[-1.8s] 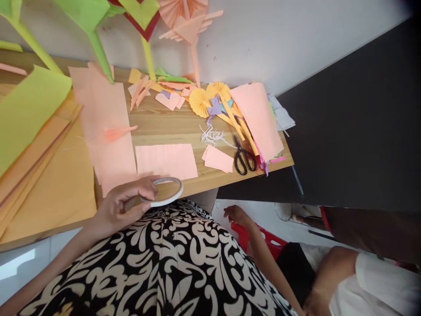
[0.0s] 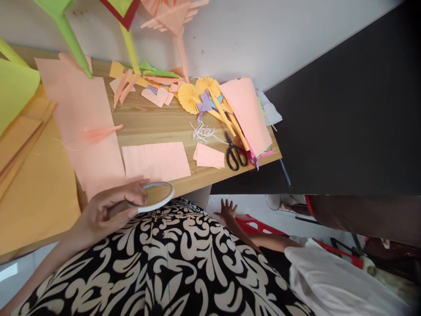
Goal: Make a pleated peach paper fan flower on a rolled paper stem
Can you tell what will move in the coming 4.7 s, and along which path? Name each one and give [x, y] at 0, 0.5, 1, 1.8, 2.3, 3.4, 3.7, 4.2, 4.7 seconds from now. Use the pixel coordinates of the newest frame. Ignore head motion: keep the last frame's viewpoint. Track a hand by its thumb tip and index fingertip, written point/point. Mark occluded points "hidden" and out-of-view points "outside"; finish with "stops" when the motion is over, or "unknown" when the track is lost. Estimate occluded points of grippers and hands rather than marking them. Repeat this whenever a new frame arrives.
white double-sided tape roll: [153, 197] [153, 197] [154, 197] [155, 195] [155, 196] [155, 194] [157, 194] [150, 204] [166, 173]
thin, nearly empty tape roll: hidden [390, 227] [390, 227] [228, 84] [174, 121] stops
left hand: [137, 207]/[141, 208] [138, 207]/[142, 208] [140, 208]/[141, 209] [141, 206]/[142, 208] [141, 206]/[142, 208] [145, 207]/[144, 208] [148, 208]/[147, 207] [144, 216]/[145, 213] [144, 190]/[148, 188]

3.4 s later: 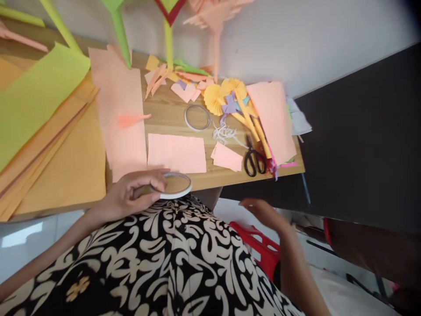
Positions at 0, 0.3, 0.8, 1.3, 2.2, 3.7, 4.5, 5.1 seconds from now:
white double-sided tape roll: [172, 185] [174, 185] [168, 193] [186, 166] [205, 156] [222, 132] stops
left hand: [162, 196]/[160, 197] [165, 197]/[163, 196] [161, 204]/[162, 201] [163, 178]/[167, 177] [155, 153]/[152, 159] [151, 133]/[148, 136] [152, 139]/[144, 142] [154, 138]/[146, 142]
right hand: [245, 202]/[245, 207] [217, 197]/[205, 185] [178, 209]/[176, 207] [178, 187]/[180, 185] [204, 165]/[191, 163] [220, 140]/[211, 146] [213, 138]/[208, 141] [211, 137]/[210, 140]

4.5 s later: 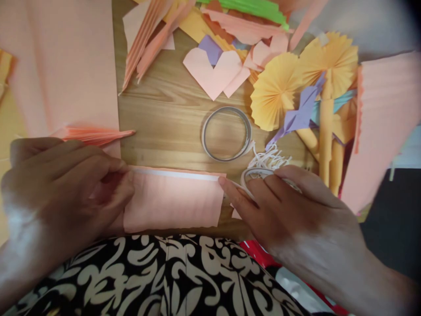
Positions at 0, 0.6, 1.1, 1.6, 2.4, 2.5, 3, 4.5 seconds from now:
white double-sided tape roll: [268, 183] [269, 183] [269, 183] [267, 183] [263, 180] [263, 181] [264, 178] [245, 244]
creased peach paper rectangle: [174, 199] [174, 199] [174, 199] [174, 199] [174, 199] [174, 199] [174, 199] [162, 242]
left hand: [130, 176]/[116, 182] [134, 175]/[120, 180] [132, 176]/[120, 181] [128, 174]/[121, 179] [126, 166]/[125, 179] [126, 165]/[125, 178] [102, 186]/[109, 199] [220, 253]/[216, 227]
right hand: [245, 192]/[233, 184] [242, 188]/[237, 182] [243, 188]/[235, 181] [243, 189]/[229, 180] [252, 194]/[232, 182] [253, 194]/[232, 184] [247, 182]/[232, 176] [227, 250]/[222, 219]

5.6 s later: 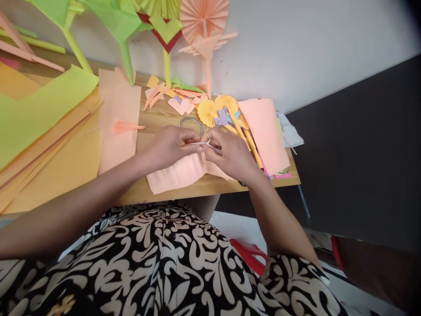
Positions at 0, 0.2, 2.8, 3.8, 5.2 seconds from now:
white double-sided tape roll: [210, 144] [210, 140] [167, 136] [166, 136] [176, 139]
creased peach paper rectangle: [176, 171] [180, 169] [150, 175] [150, 175] [154, 176]
tangle of white strips: hidden hidden [227, 131] [215, 131] hidden
left hand: [205, 147]/[199, 150] [207, 149]/[203, 151] [158, 141]/[152, 145] [159, 145]/[152, 145] [173, 148]/[168, 153]
right hand: [203, 147]/[202, 147] [202, 146]/[199, 133] [233, 126]/[224, 125] [216, 138]/[218, 124] [174, 144]/[163, 137]

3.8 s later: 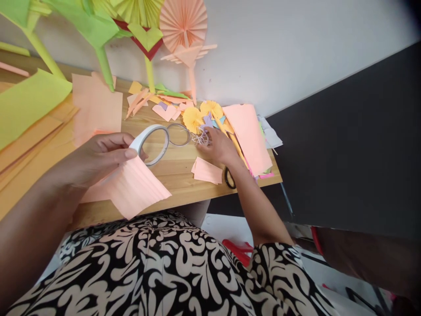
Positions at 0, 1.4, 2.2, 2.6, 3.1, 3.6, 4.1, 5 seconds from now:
white double-sided tape roll: [151, 146] [160, 149] [182, 155] [184, 153] [186, 159] [186, 145] [181, 145] [186, 151]
creased peach paper rectangle: [135, 187] [137, 189] [147, 179] [145, 185] [149, 192] [163, 182] [160, 183] [162, 186]
black scissors: [229, 176] [229, 176] [229, 176] [229, 176] [229, 176] [232, 171] [245, 179] [201, 187]
tangle of white strips: [201, 137] hidden hidden [216, 150] stops
left hand: [142, 156]/[136, 155] [158, 158]/[153, 163] [130, 159]/[130, 157] [171, 161]/[166, 164] [175, 165]/[168, 168] [172, 155]/[170, 157] [169, 156]/[167, 157] [174, 160]/[170, 165]
right hand: [203, 143]/[204, 129] [158, 155]/[147, 148] [188, 161]/[180, 153] [185, 161]/[175, 152] [190, 163]/[184, 151] [235, 179]/[234, 171] [244, 181]/[239, 169] [194, 189]/[179, 182]

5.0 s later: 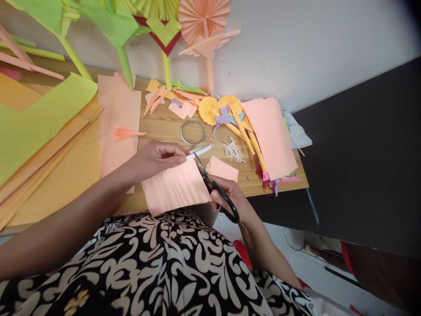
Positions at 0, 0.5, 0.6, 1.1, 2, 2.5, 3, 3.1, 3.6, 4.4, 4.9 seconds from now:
white double-sided tape roll: [201, 151] [201, 152] [200, 152] [201, 153] [202, 155] [199, 169] [203, 157] [208, 155] [230, 151] [203, 161] [218, 191]
creased peach paper rectangle: [176, 186] [175, 185] [175, 185] [172, 185] [173, 182] [164, 183] [166, 180] [172, 174] stops
black scissors: [216, 190] [212, 188] [211, 188] [209, 188] [252, 179] [249, 179] stops
left hand: [189, 160]/[185, 164] [190, 160]/[185, 165] [190, 160]/[185, 165] [188, 159]/[183, 164] [184, 157]/[180, 160] [181, 159]/[175, 164] [183, 157]/[184, 152] [172, 156]/[175, 143] [156, 152]/[161, 149] [189, 169]/[189, 174] [156, 175]/[149, 181]
right hand: [210, 193]/[194, 183] [203, 193]/[190, 180] [202, 192]/[190, 181] [200, 191]/[188, 181] [254, 184]/[256, 172] [201, 163]/[197, 142] [196, 161]/[199, 133] [200, 159]/[203, 131] [235, 149]/[234, 127] [199, 175]/[191, 147] [217, 197]/[199, 194]

